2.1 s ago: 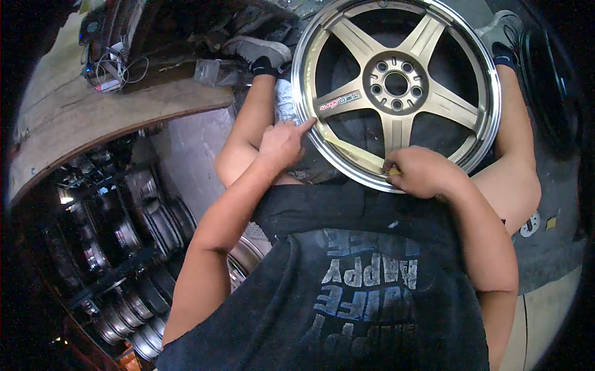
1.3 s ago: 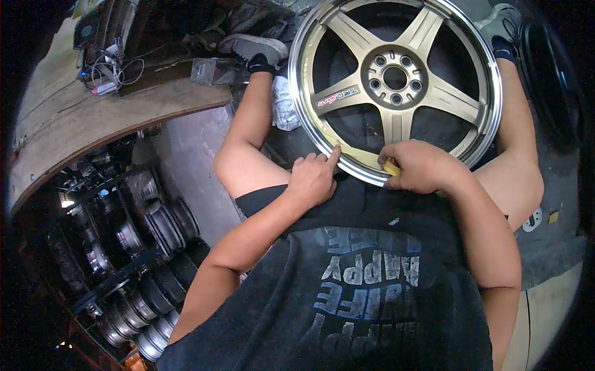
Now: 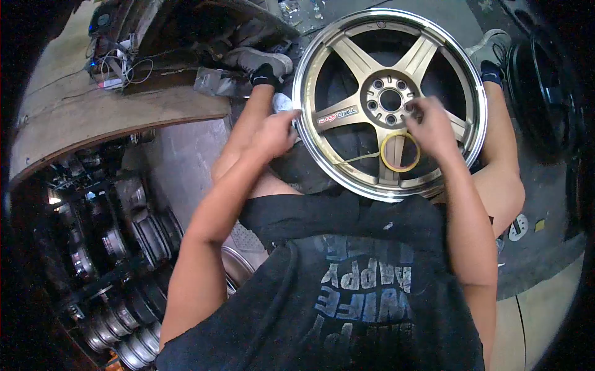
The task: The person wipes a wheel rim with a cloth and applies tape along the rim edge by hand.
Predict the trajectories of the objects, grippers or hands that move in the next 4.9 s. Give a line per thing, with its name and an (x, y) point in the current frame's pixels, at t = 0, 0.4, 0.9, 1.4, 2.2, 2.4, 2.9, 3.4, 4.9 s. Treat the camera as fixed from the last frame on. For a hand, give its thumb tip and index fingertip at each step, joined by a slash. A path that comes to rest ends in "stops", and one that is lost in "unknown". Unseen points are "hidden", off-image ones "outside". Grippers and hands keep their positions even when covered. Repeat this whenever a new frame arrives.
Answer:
roll of yellow masking tape: (400, 152) (400, 152) (367, 150) (365, 120) (397, 194) (397, 193) (396, 196) (391, 193) (389, 194)
left hand: (292, 132)/(301, 115) (313, 148)/(314, 137) (289, 139)/(302, 117) (287, 131)/(304, 120) (298, 162)/(316, 139) (298, 160)/(313, 139) (287, 136)/(304, 118) (308, 179)/(322, 151) (315, 187)/(327, 158)
right hand: (408, 119)/(413, 108) (419, 111)/(439, 111) (379, 146)/(396, 135) (368, 123)/(378, 104) (389, 188)/(389, 175) (388, 186)/(390, 174) (389, 190)/(388, 176) (385, 193)/(383, 177) (383, 195)/(380, 178)

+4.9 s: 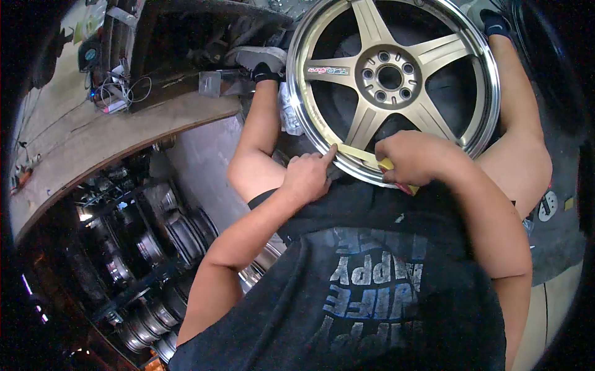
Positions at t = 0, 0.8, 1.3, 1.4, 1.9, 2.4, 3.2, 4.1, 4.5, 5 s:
roll of yellow masking tape: (400, 178) (399, 179) (398, 176) (393, 170) (396, 173) (397, 175) (398, 175) (374, 110) stops
left hand: (324, 176)/(333, 145) (331, 176)/(338, 153) (308, 157)/(321, 134) (315, 164)/(326, 138) (337, 186)/(341, 155) (335, 180)/(341, 155) (332, 178)/(340, 154) (311, 141)/(304, 128) (330, 147)/(331, 139) (270, 124)/(267, 114)
right hand: (391, 181)/(387, 162) (387, 182)/(385, 162) (390, 178)/(386, 161) (387, 170)/(382, 154) (377, 167)/(379, 154) (381, 170)/(382, 157) (383, 168)/(383, 156) (410, 57)/(417, 40) (409, 59)/(424, 37) (387, 93)/(406, 76)

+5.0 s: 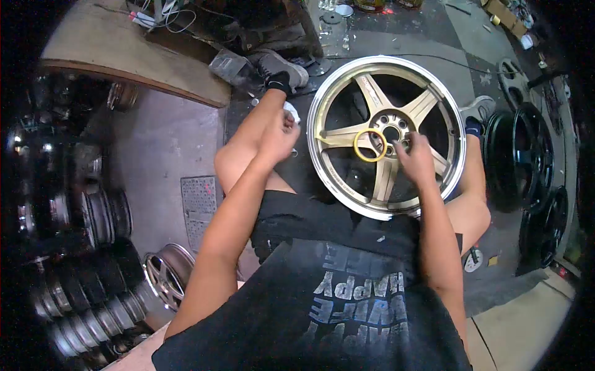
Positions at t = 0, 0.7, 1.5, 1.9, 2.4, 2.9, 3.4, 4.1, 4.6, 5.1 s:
roll of yellow masking tape: (370, 145) (371, 144) (370, 218) (376, 212) (376, 211) (380, 208) (380, 207) (379, 206) (389, 186) (381, 198)
left hand: (293, 125)/(294, 116) (302, 141)/(318, 125) (306, 172)/(325, 155) (308, 167)/(322, 155) (310, 165)/(323, 155) (310, 165)/(322, 155) (308, 160)/(322, 152) (316, 187)/(331, 162) (305, 155)/(319, 149) (318, 190)/(334, 167)
right hand: (397, 143)/(412, 138) (375, 142)/(380, 126) (363, 208)/(370, 210) (371, 203)/(367, 200) (373, 201)/(365, 196) (374, 195)/(376, 201) (374, 196)/(372, 198) (374, 195)/(374, 199) (391, 179)/(381, 178) (379, 187)/(371, 186)

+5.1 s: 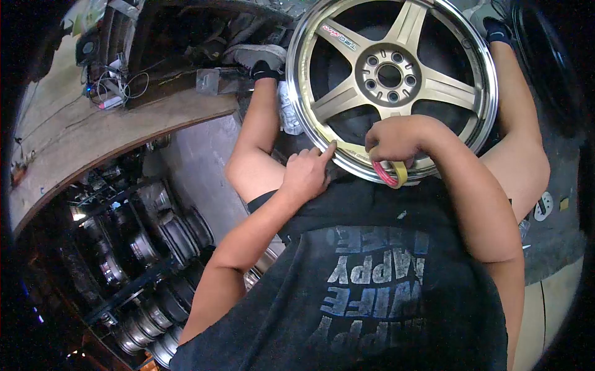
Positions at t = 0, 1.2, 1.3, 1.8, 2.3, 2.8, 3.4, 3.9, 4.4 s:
roll of yellow masking tape: (390, 169) (388, 158) (390, 151) (389, 166) (389, 167) (391, 169) (392, 144) (399, 140) (399, 138)
left hand: (325, 173)/(334, 142) (308, 158)/(321, 128) (312, 161)/(323, 130) (331, 176)/(335, 146) (330, 178)/(335, 148) (300, 149)/(317, 129) (319, 164)/(335, 147) (308, 131)/(301, 119) (315, 129)/(315, 124)
right hand: (376, 160)/(375, 155) (377, 148)/(373, 145) (380, 141)/(376, 138) (375, 158)/(373, 153) (379, 157)/(375, 157) (379, 161)/(374, 155) (402, 140)/(384, 125) (403, 139)/(397, 120) (418, 86)/(438, 75)

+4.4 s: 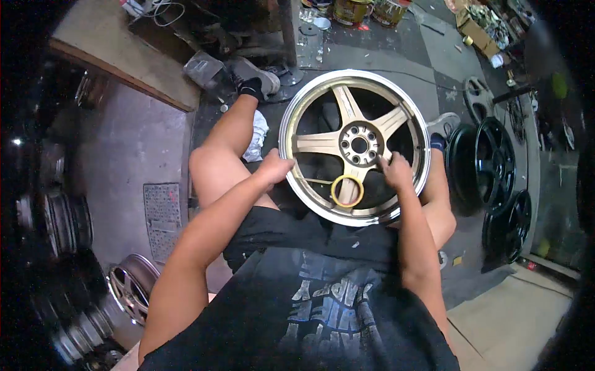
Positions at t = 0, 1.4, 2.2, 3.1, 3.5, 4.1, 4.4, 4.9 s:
roll of yellow masking tape: (347, 191) (361, 204) (356, 203) (354, 208) (349, 207) stops
left hand: (291, 160)/(287, 157) (274, 138)/(291, 130) (275, 173)/(293, 154) (269, 136)/(290, 129) (284, 185)/(302, 164) (281, 190)/(299, 167) (282, 191)/(298, 167) (269, 152)/(289, 146)
right hand: (377, 159)/(391, 157) (384, 198)/(377, 184) (377, 190)/(373, 180) (373, 199)/(369, 187) (372, 198)/(366, 188) (365, 199)/(360, 189) stops

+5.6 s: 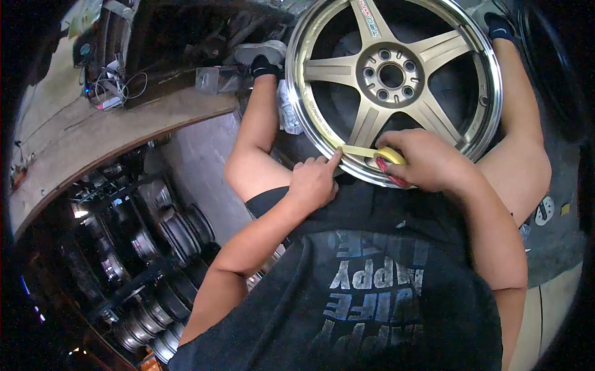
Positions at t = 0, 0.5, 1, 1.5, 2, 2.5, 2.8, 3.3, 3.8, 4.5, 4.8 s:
left hand: (330, 186)/(337, 148) (329, 186)/(336, 149) (313, 158)/(321, 131) (344, 190)/(349, 158) (324, 167)/(336, 148) (326, 164)/(338, 150) (327, 163)/(338, 151) (331, 168)/(345, 156) (333, 172)/(349, 158) (344, 171)/(355, 164) (346, 169)/(357, 163)
right hand: (389, 164)/(386, 150) (389, 164)/(385, 150) (390, 165)/(386, 150) (386, 174)/(381, 165) (387, 177)/(374, 170) (380, 173)/(365, 163) (381, 171)/(369, 168) (384, 173)/(373, 170) (384, 170)/(382, 171) (391, 163)/(383, 166) (391, 161)/(379, 160)

